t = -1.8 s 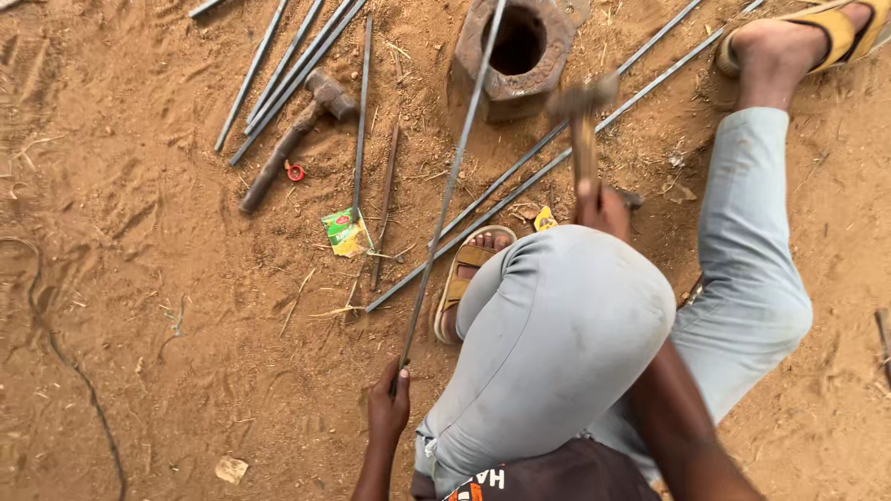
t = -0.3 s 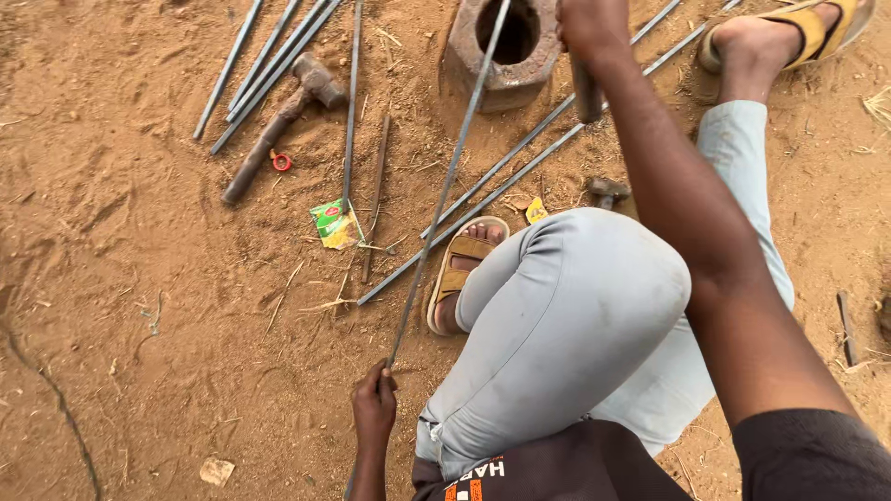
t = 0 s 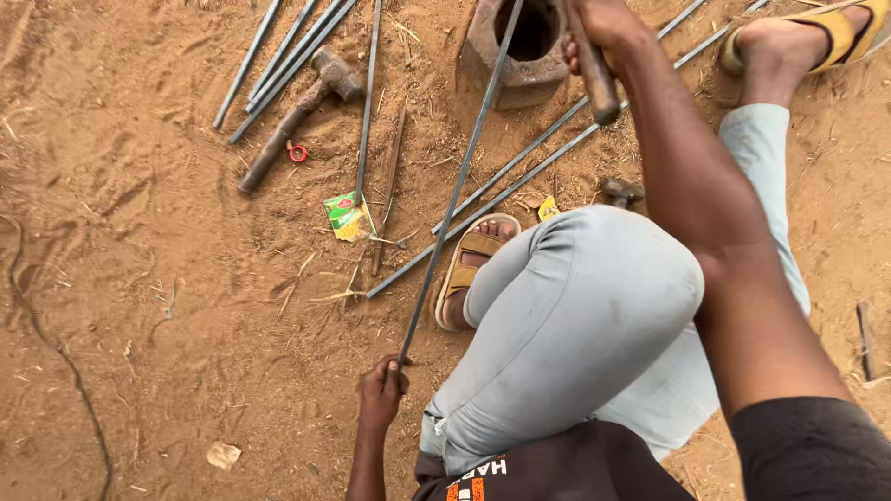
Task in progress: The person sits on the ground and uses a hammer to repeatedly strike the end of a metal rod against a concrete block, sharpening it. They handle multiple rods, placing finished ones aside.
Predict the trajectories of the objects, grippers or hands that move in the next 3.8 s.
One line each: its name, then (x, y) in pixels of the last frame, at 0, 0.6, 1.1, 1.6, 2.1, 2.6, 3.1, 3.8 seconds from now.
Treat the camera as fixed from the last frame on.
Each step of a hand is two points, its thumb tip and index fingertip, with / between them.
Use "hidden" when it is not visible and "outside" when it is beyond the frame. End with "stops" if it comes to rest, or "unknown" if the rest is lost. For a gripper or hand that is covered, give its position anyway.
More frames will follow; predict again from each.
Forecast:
wooden-handled hammer: (582, 31) (603, 36) (574, 97) (569, 116) (563, 114) (562, 113) (565, 112) (576, 57)
long grey square metal rod: (454, 202) (464, 182) (472, 131) (550, 52) outside outside (511, 88) (504, 96)
left hand: (395, 361)/(409, 364) (397, 363)/(410, 373) (416, 286)/(424, 287) (546, 34)/(563, 43) outside outside (497, 120)/(511, 134) (492, 144)/(495, 155)
right hand: (580, 2)/(577, 26) outside/(597, 2) (568, 104)/(569, 123) (563, 128)/(573, 136) (557, 132)/(565, 142) (556, 132)/(563, 144) (559, 133)/(561, 143) (570, 55)/(569, 67)

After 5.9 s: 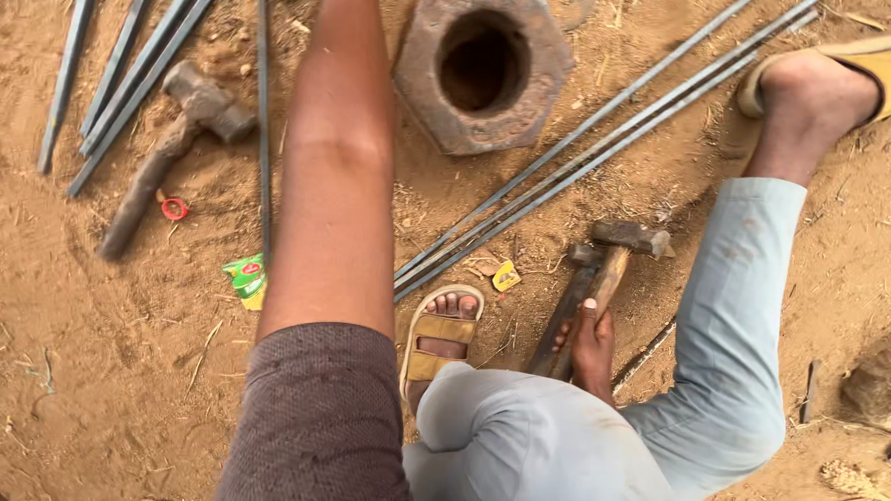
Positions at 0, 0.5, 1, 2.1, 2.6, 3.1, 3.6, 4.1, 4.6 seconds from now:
wooden-handled hammer: (604, 288) (585, 267) (578, 258) (546, 76) (584, 55) (589, 80) (630, 84) (554, 66) (596, 225)
long grey square metal rod: hidden hidden (404, 109) (374, 236) (377, 246) (356, 289) (339, 283) (341, 259) (444, 76)
right hand: (590, 301)/(580, 306) (573, 276)/(564, 283) (576, 255)/(559, 262) (540, 40)/(548, 44) outside/(574, 21) (591, 23)/(584, 35) (644, 34)/(632, 33) (550, 24)/(543, 16) (589, 246)/(586, 247)

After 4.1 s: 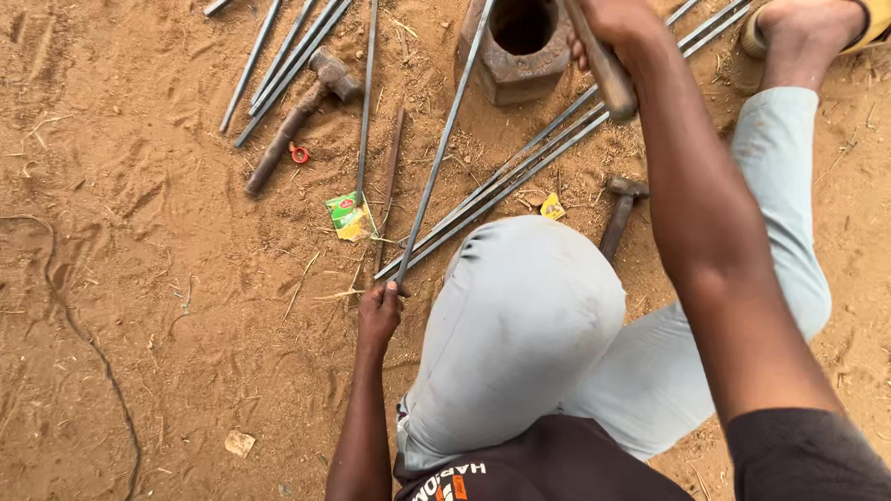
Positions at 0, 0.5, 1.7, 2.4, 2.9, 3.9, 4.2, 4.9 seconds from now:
wooden-handled hammer: (592, 35) (645, 181) (622, 193) (626, 191) (629, 193) (623, 146) (634, 46) (556, 42)
long grey square metal rod: (422, 216) (510, 32) (538, 15) outside outside (488, 87) (466, 178) (464, 188)
left hand: (393, 284)/(405, 297) (470, 131)/(473, 120) (520, 70)/(533, 74) outside outside (450, 221)/(448, 243) (408, 342)/(408, 362) (407, 384)/(424, 383)
right hand: outside/(581, 2) (639, 197)/(638, 207) (610, 205)/(608, 213) (615, 206)/(615, 219) (619, 207)/(618, 218) (627, 171)/(625, 181) (608, 82)/(627, 44) (542, 30)/(555, 19)

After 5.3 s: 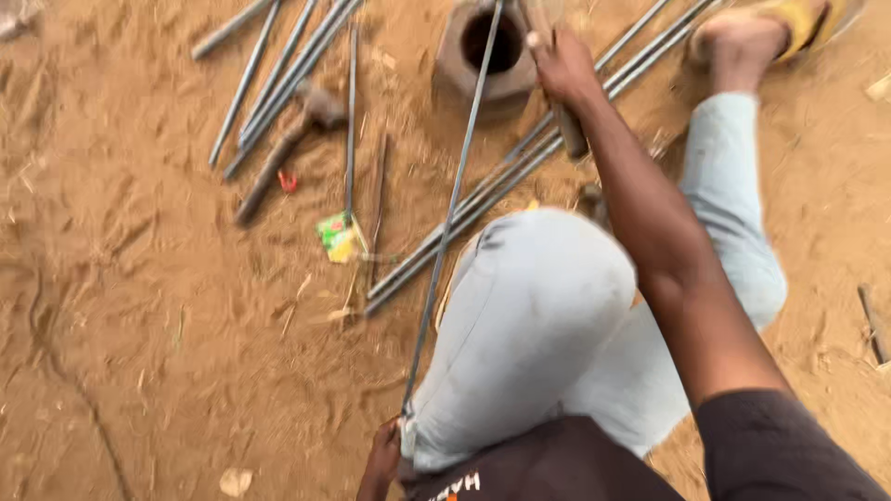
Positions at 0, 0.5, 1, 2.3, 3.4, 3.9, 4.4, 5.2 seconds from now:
wooden-handled hammer: (546, 49) (553, 120) (553, 132) (596, 51) (552, 122) (551, 130) stops
long grey square metal rod: (455, 195) (482, 103) (562, 14) (443, 204) (489, 101) (560, 4) outside (554, 14)
left hand: (405, 412)/(420, 410) (461, 189)/(468, 192) outside (390, 421)/(387, 421) (486, 137)/(498, 142) outside outside outside
right hand: (532, 39)/(549, 42) (547, 141)/(563, 145) (542, 147)/(558, 151) (580, 67)/(588, 45) (545, 144)/(555, 154) (540, 150)/(557, 153) (540, 149)/(552, 156) (539, 151)/(551, 158)

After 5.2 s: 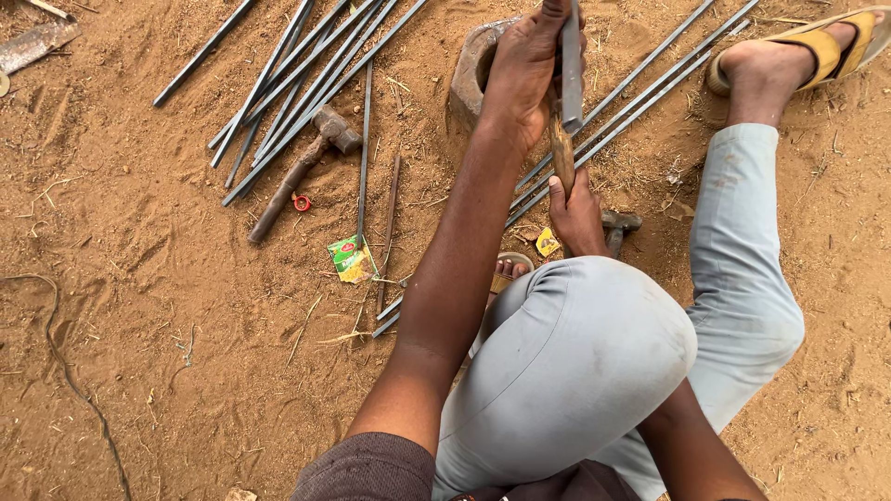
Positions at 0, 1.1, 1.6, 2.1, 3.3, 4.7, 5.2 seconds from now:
wooden-handled hammer: (562, 156) (565, 157) (565, 157) (580, 123) (572, 132) (571, 185) (568, 182)
long grey square metal rod: (571, 49) (584, 28) (504, 136) (492, 147) (507, 77) outside (498, 105)
left hand: (557, 7)/(575, 34) outside/(596, 1) (502, 162)/(507, 187) (466, 233)/(475, 256) (475, 210)/(474, 213) outside (485, 166)/(498, 177)
right hand: (553, 178)/(565, 184) (554, 178)/(565, 183) (553, 178)/(566, 182) (571, 145)/(574, 146) (569, 138)/(568, 148) (561, 200)/(564, 212) (560, 197)/(564, 207)

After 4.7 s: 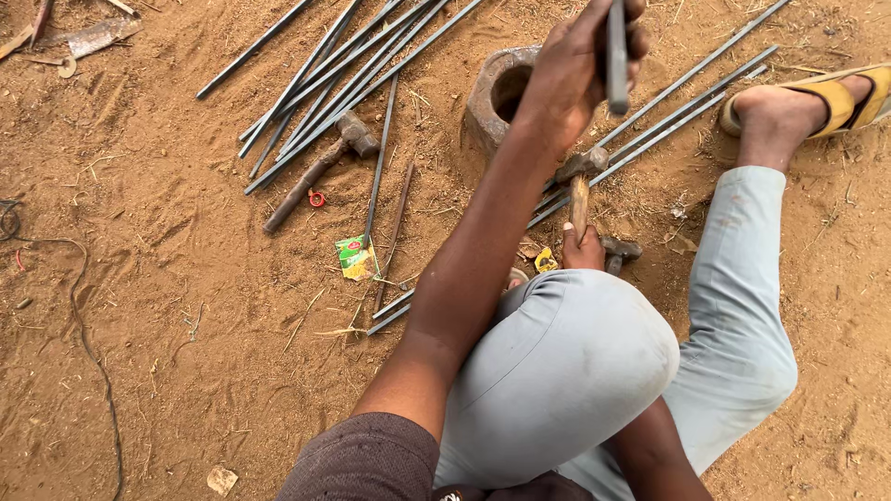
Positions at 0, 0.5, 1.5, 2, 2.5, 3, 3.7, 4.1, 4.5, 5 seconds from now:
wooden-handled hammer: (579, 212) (577, 208) (582, 125) (546, 162) (572, 152) (567, 147) (574, 204) (559, 214) (555, 217) (554, 220)
long grey square metal rod: (615, 35) (514, 128) (499, 211) (504, 215) (498, 206) (497, 184) (549, 67) (596, 27) (608, 29) (611, 45)
left hand: outside/(640, 17) (496, 184)/(507, 197) (444, 323)/(445, 346) (453, 308)/(453, 331) (448, 307)/(449, 332) (455, 277)/(455, 299) (528, 140)/(539, 155) (588, 6)/(626, 39) outside/(644, 16) (595, 7)/(628, 38)
right hand: (568, 226)/(570, 237) (567, 222)/(571, 233) (572, 113)/(574, 122) (544, 170)/(549, 165) (563, 144)/(570, 150) (563, 154)/(564, 162) (728, 90)/(720, 102) (549, 231)/(563, 240) stops

